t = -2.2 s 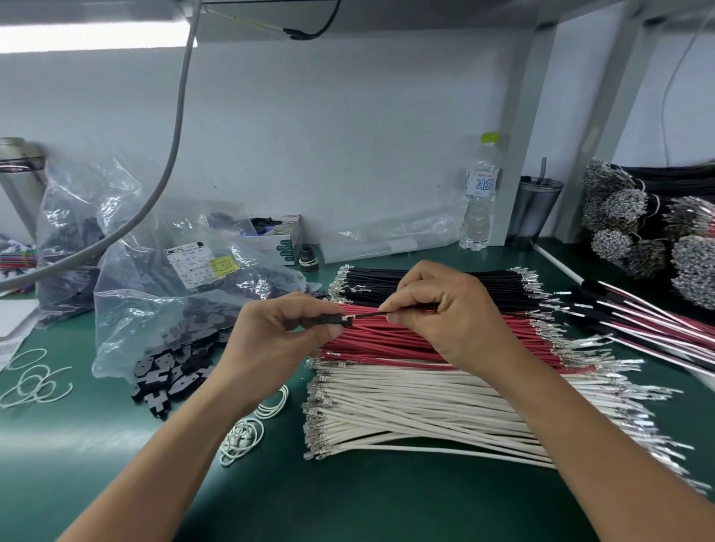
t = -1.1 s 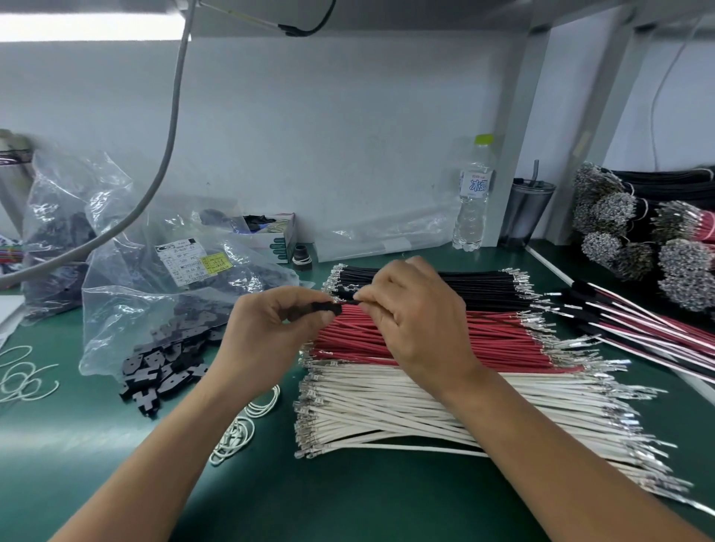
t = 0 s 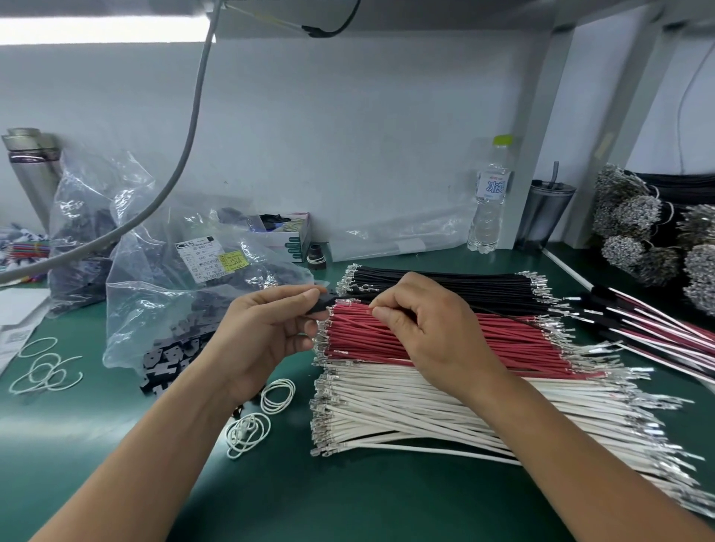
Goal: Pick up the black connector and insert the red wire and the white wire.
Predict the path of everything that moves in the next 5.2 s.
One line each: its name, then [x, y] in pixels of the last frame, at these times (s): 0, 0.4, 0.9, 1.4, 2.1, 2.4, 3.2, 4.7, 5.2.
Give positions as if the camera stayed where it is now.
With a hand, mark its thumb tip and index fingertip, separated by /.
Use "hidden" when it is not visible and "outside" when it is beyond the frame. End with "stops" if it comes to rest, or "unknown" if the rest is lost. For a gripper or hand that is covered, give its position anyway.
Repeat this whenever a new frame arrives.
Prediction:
black connector: [323, 301] [324, 304] [333, 317] [331, 318] [334, 318] [335, 317] [327, 316] [326, 318] [331, 324]
red wire: [404, 312] [406, 314] [411, 321] [413, 319] [404, 322] [404, 320] [440, 326] hidden hidden
white wire: hidden hidden hidden hidden hidden hidden [424, 392] [434, 328] [490, 360]
left hand: [315, 300]/[330, 296] [316, 302]/[331, 300] [330, 307]/[342, 315] [349, 327]/[353, 311] [347, 331]/[355, 312] [348, 327]/[354, 311] [338, 324]/[342, 312] [341, 333]/[343, 314] [346, 336]/[349, 322]
right hand: [374, 307]/[371, 313] [374, 306]/[373, 317] [375, 313]/[375, 325] [375, 311]/[375, 319] [368, 314]/[371, 321] [368, 311]/[375, 313] [391, 371]/[381, 381] [384, 322]/[389, 326] [368, 335]/[369, 334]

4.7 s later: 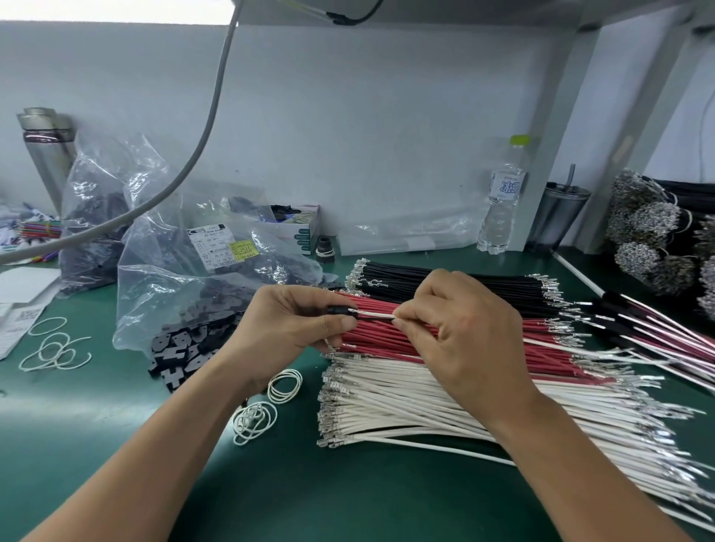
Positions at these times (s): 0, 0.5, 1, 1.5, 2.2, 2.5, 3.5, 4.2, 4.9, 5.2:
black connector: [337, 311] [342, 316] [341, 311] [400, 138] hidden hidden hidden hidden hidden hidden
white wire: [447, 325] [502, 360] [492, 357] [508, 207] hidden hidden hidden hidden hidden hidden
black connector: hidden hidden hidden hidden hidden hidden hidden [304, 271] [350, 304] [355, 307]
black wire: hidden hidden hidden hidden hidden hidden hidden [450, 285] [419, 303] [416, 307]
left hand: [352, 326]/[355, 307] [357, 330]/[360, 315] [357, 325]/[362, 306] [282, 280]/[282, 270] unknown
right hand: [395, 317]/[401, 322] [378, 329]/[380, 329] [372, 315]/[379, 321] [515, 215]/[509, 216] unknown

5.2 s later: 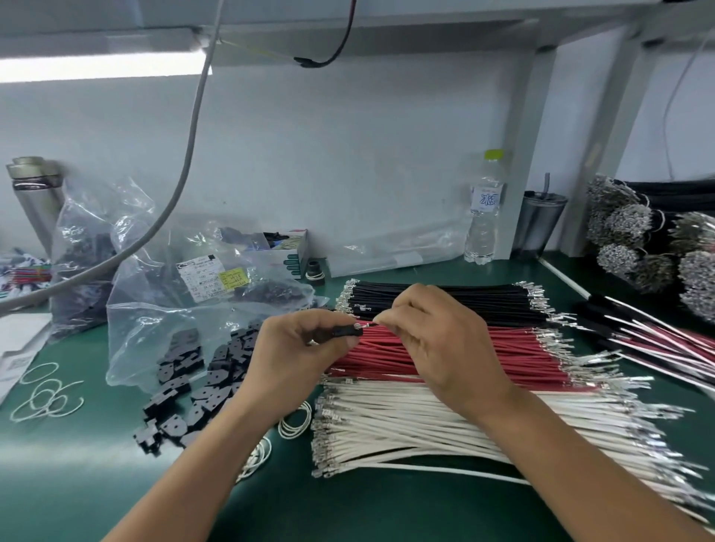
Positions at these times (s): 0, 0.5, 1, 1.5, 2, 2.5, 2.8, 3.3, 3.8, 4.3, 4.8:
black connector: [342, 332] [340, 332] [339, 341] [343, 336] [346, 342] [313, 308] [307, 302] [308, 303] [305, 302] [340, 317] [334, 317]
black wire: [402, 327] [402, 329] [404, 339] [408, 335] [400, 345] [428, 305] [428, 300] [428, 300] [429, 298] hidden hidden
red wire: hidden hidden hidden hidden hidden hidden hidden [387, 337] [385, 329] [414, 325] [420, 328]
left hand: [354, 338]/[357, 319] [353, 339]/[358, 321] [354, 347]/[363, 328] [356, 343]/[362, 321] [356, 351]/[369, 337] [328, 310]/[326, 296] [321, 304]/[318, 294] [323, 305]/[320, 293] [318, 304]/[316, 293] [335, 316]/[344, 312] [331, 314]/[345, 313]
right hand: [392, 326]/[381, 315] [386, 323]/[381, 316] [383, 335]/[372, 329] [377, 333]/[373, 325] [374, 340]/[377, 342] [357, 352]/[357, 349] [360, 348]/[364, 348] [358, 335]/[354, 332] [367, 322]/[365, 326] [376, 320]/[366, 316] [378, 320]/[372, 313]

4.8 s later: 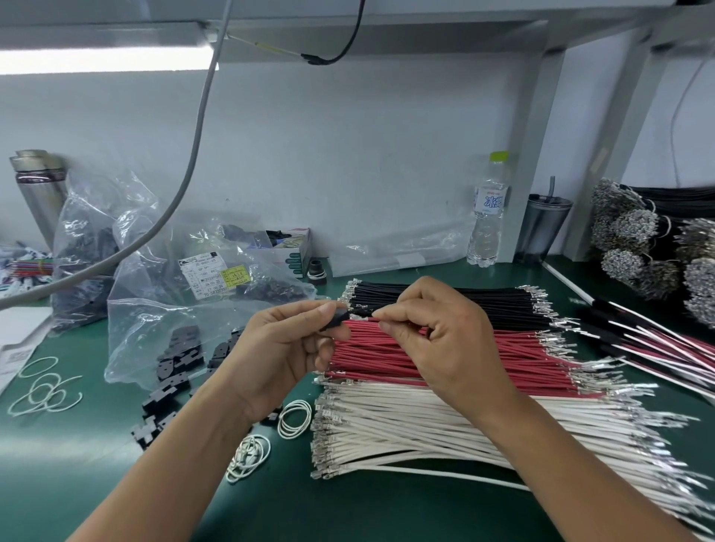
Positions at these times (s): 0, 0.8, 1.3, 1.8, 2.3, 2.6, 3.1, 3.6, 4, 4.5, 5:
black connector: [336, 317] [336, 323] [344, 332] [343, 336] [340, 326] [340, 325] [340, 325] [341, 327] [341, 326] [341, 333] [348, 340]
red wire: [423, 330] [422, 333] [410, 340] [408, 342] [453, 343] [456, 345] [458, 341] hidden hidden hidden hidden
white wire: hidden hidden hidden hidden hidden [480, 430] [482, 406] [516, 383] [518, 365] [508, 370] [499, 376]
left hand: [333, 314]/[348, 313] [334, 317]/[350, 319] [343, 319]/[360, 326] [355, 346]/[356, 331] [353, 334]/[351, 320] [353, 334]/[350, 320] [352, 335]/[350, 320] [352, 342]/[353, 323] [353, 341]/[351, 321] [356, 346]/[357, 326] [363, 353]/[364, 336]
right hand: [381, 321]/[374, 314] [379, 321]/[377, 314] [371, 331]/[365, 326] [370, 344]/[373, 346] [344, 421]/[357, 408] [347, 420]/[356, 410] [367, 370]/[370, 375] [390, 335]/[386, 338] [392, 331]/[393, 334] [383, 342]/[381, 342] [379, 348]/[376, 345]

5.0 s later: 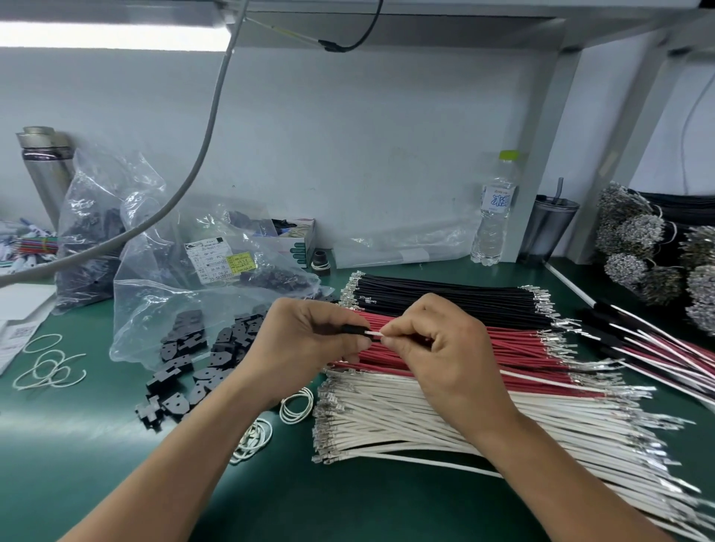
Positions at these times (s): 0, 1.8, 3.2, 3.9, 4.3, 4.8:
black wire: hidden hidden [435, 307] [434, 323] [428, 333] [419, 333]

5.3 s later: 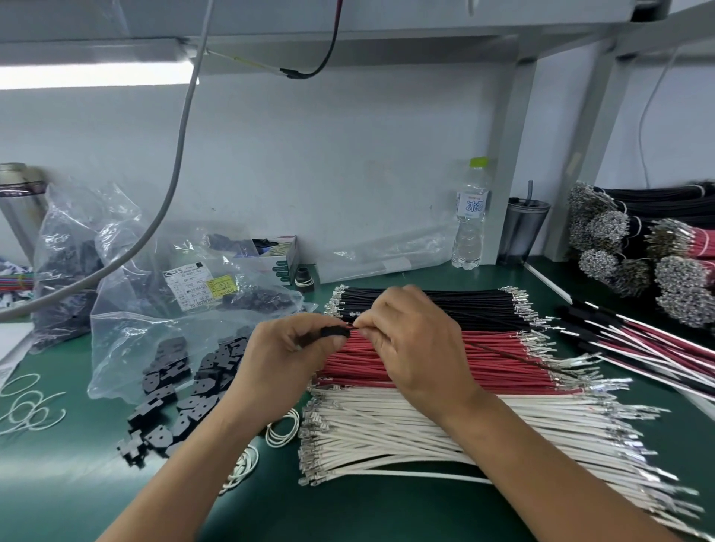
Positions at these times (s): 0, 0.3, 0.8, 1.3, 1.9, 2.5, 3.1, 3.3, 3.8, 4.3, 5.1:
black connector: [331, 332] [310, 321] [307, 317] [297, 308] [294, 306] [299, 304] [323, 324] [323, 324] [321, 326] [320, 332] [318, 331]
black wire: [464, 344] [428, 330] [417, 315] [413, 307] [411, 303] [386, 297] hidden hidden hidden hidden hidden
red wire: hidden hidden hidden [375, 341] [387, 334] [396, 332] [412, 330] [414, 330] [414, 337] stops
left hand: [339, 339]/[351, 323] [321, 329]/[322, 311] [320, 320]/[320, 307] [310, 311]/[309, 298] [300, 308]/[301, 298] [303, 306]/[309, 297] [317, 320]/[334, 319] [318, 321]/[334, 320] stops
right hand: [360, 324]/[362, 322] [346, 362]/[342, 360] [352, 351]/[351, 352] [352, 338]/[342, 335] [365, 332]/[346, 323] [368, 333]/[366, 330] [371, 325]/[363, 318] [372, 324]/[365, 315] [369, 332]/[362, 327] [373, 323]/[362, 315] [370, 332]/[362, 326]

